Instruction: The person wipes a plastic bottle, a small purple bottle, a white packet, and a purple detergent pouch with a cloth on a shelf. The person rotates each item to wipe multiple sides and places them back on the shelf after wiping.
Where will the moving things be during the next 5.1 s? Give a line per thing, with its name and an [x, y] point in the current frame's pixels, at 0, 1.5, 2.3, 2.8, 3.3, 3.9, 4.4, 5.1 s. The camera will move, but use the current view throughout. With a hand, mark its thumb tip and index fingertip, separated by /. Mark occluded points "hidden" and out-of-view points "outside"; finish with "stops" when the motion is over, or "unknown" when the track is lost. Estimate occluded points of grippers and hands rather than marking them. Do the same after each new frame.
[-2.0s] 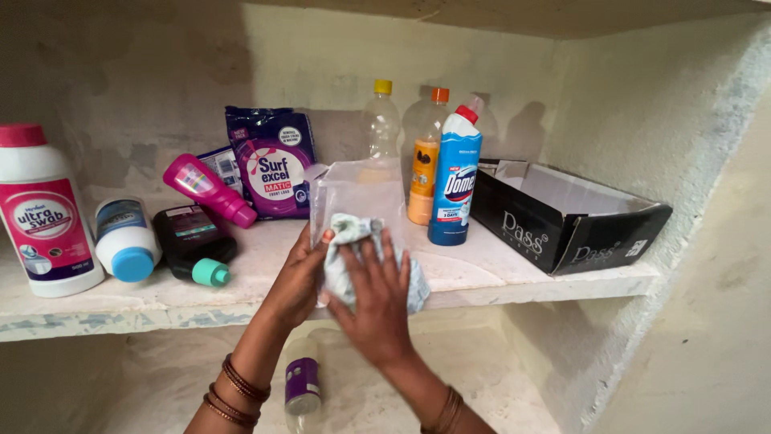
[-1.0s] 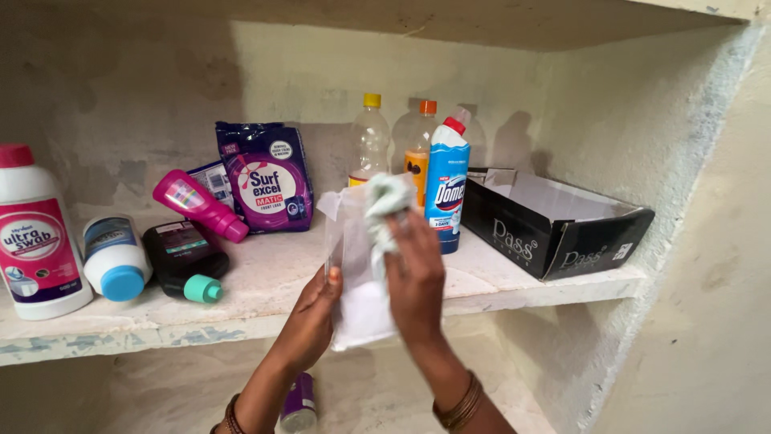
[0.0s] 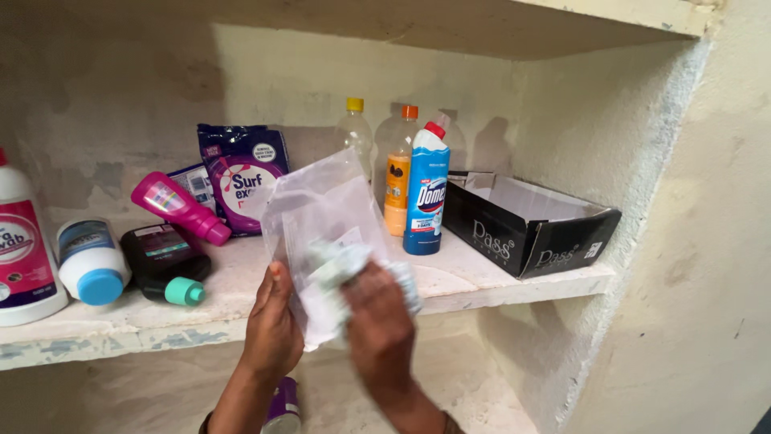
clear plastic packet of white powder: [328, 235] [326, 274] [337, 315] [330, 315] [335, 305] [319, 296] [338, 316] [338, 305]
white and teal patterned cloth: [355, 277] [404, 314] [337, 266] [350, 270] [375, 245] [351, 306] [380, 286] [391, 274]
left hand: [276, 268]/[299, 238] [296, 292]/[303, 258] [302, 300]/[325, 274] [297, 299]/[326, 275] [285, 296]/[317, 259] [266, 288]/[303, 258] [305, 288]/[333, 257] [277, 288]/[320, 251]
right hand: [352, 303]/[342, 275] [399, 293]/[399, 276] [339, 294]/[320, 256] [350, 299]/[328, 259] [380, 279]/[379, 232] [361, 337]/[355, 292] [388, 292]/[405, 243] [388, 269]/[398, 237]

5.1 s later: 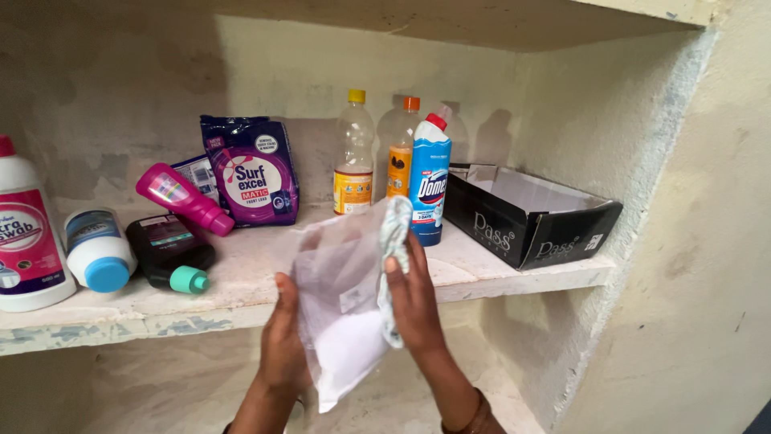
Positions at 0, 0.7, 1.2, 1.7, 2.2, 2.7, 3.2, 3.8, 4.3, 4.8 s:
clear plastic packet of white powder: [341, 295] [379, 218] [325, 235] [336, 232] [317, 238] [317, 238] [308, 229] [298, 234] [329, 228] [321, 251]
white and teal patterned cloth: [394, 265] [399, 285] [405, 254] [343, 251] [355, 270] [377, 260] [336, 295] [396, 280] [350, 254] [379, 251]
left hand: [280, 277]/[323, 242] [346, 282]/[350, 240] [303, 266]/[324, 249] [301, 283]/[323, 263] [287, 274]/[319, 255] [279, 268]/[326, 251] [266, 271]/[316, 258] [251, 266]/[303, 254] [295, 277]/[322, 261] [281, 283]/[307, 261]
right hand: [390, 260]/[400, 228] [394, 267]/[400, 253] [410, 236]/[438, 206] [312, 266]/[308, 222] [317, 282]/[323, 243] [380, 260]/[387, 228] [334, 310]/[323, 276] [414, 253]/[405, 244] [324, 276]/[316, 238] [379, 237]/[377, 206]

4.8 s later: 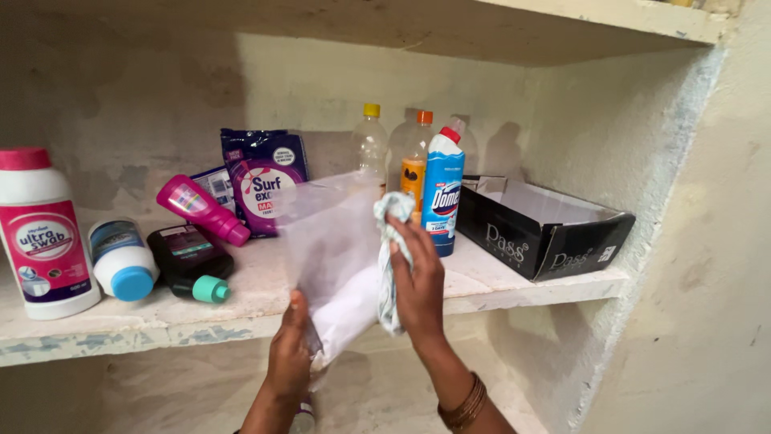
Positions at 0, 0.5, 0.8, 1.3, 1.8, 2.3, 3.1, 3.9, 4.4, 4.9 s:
clear plastic packet of white powder: [334, 259] [309, 233] [379, 199] [333, 220] [317, 224] [319, 229] [349, 236] [368, 274] [370, 275] [349, 269]
white and teal patterned cloth: [392, 259] [365, 285] [379, 306] [372, 343] [404, 280] [394, 298] [391, 320] [404, 274] [409, 260] [399, 293]
left hand: [295, 291]/[319, 269] [319, 265]/[300, 236] [333, 255]/[313, 217] [323, 263]/[335, 247] [306, 261]/[317, 243] [305, 266]/[317, 249] [315, 266]/[339, 248] [338, 284]/[362, 265] [336, 287]/[355, 263] [309, 277]/[328, 248]
right hand: [392, 245]/[390, 215] [348, 324]/[355, 276] [395, 279]/[399, 265] [391, 286]/[382, 275] [412, 283]/[417, 250] [397, 302]/[385, 270] [382, 324]/[351, 290] [417, 268]/[418, 223] [420, 253]/[416, 206] [411, 271]/[412, 234]

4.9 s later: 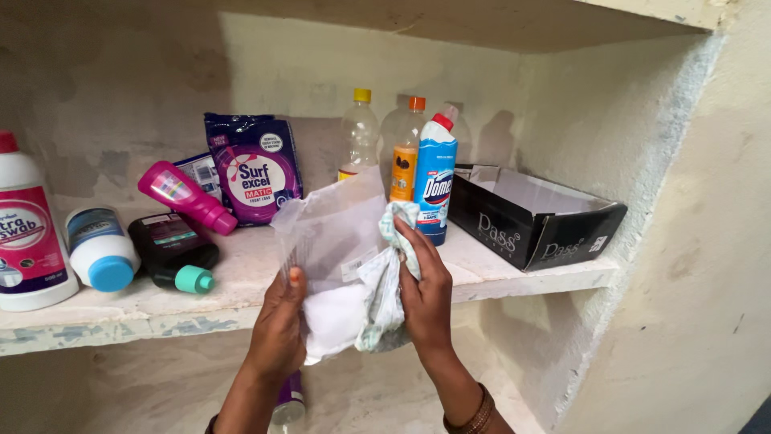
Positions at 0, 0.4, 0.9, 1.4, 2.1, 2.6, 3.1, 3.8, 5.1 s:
clear plastic packet of white powder: [337, 259] [315, 248] [351, 221] [452, 189] [562, 131] [595, 178] [587, 182] [591, 180] [568, 185]
white and teal patterned cloth: [388, 283] [387, 302] [397, 312] [453, 314] [542, 334] [566, 336] [557, 339] [535, 329] [448, 316]
left hand: [295, 268]/[315, 238] [264, 261]/[279, 233] [318, 236]/[331, 217] [428, 197]/[435, 181] [543, 136]/[546, 130] [577, 181]/[574, 174] [562, 201]/[549, 194] [566, 193]/[543, 157] [446, 269]/[454, 271]
right hand: [400, 261]/[401, 223] [396, 292]/[398, 256] [390, 320]/[381, 290] [470, 306]/[472, 280] [554, 319]/[560, 304] [576, 322]/[581, 308] [568, 326]/[572, 312] [546, 317]/[551, 298] [543, 289]/[497, 255]

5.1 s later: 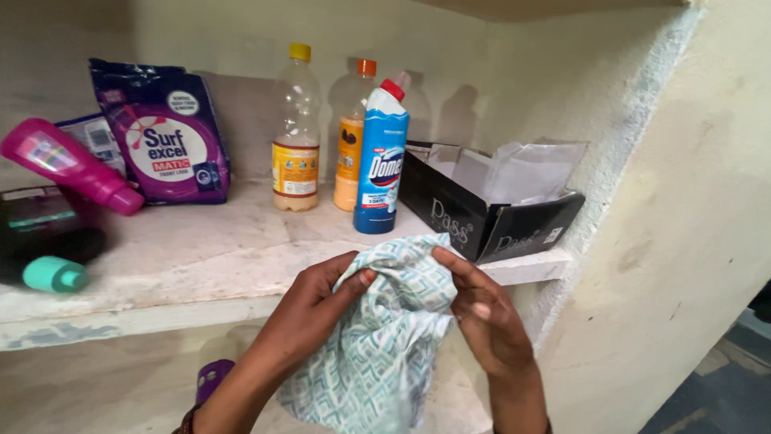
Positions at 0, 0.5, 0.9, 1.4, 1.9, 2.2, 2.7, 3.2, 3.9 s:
white and teal patterned cloth: [376, 332] [361, 356] [350, 376] [313, 349] [307, 336] [280, 314] [265, 294] [274, 236] [266, 296]
left hand: [375, 276]/[388, 276] [333, 320]/[341, 290] [337, 345]/[356, 337] [302, 275]/[331, 271] [267, 260]/[296, 252] [242, 252]/[258, 240] [196, 209]/[183, 191] [206, 162]/[192, 130] [196, 281]/[216, 259]
right hand: [487, 304]/[440, 256] [423, 283]/[423, 269] [376, 288]/[379, 285] [430, 285]/[415, 303] [396, 276]/[400, 230] [364, 271]/[359, 217] [355, 198]/[360, 182] [316, 145]/[317, 132] [323, 279]/[320, 263]

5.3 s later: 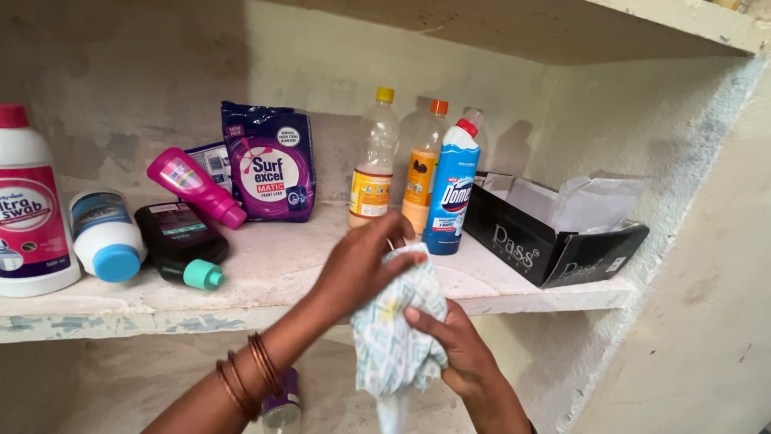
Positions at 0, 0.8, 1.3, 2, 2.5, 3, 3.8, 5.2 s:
white and teal patterned cloth: [400, 328] [481, 311] [479, 314] [489, 298] [495, 246] [447, 180] [453, 199] [485, 208]
purple Surf Excel detergent pouch: [267, 163] [274, 170] [342, 193] [365, 211] [381, 214] [394, 257] [403, 293] [398, 279]
left hand: [414, 257]/[401, 238] [257, 124]/[261, 118] [347, 133]/[346, 121] [325, 147]/[280, 132] [347, 167]/[364, 171] [383, 188]/[415, 191] [386, 215]/[420, 205] [338, 199]/[375, 175]
right hand: [411, 312]/[399, 295] [502, 310]/[491, 296] [498, 311]/[485, 299] [508, 297]/[500, 280] [512, 250]/[511, 229] [427, 209]/[436, 157] [438, 227]/[433, 181] [462, 211]/[464, 176]

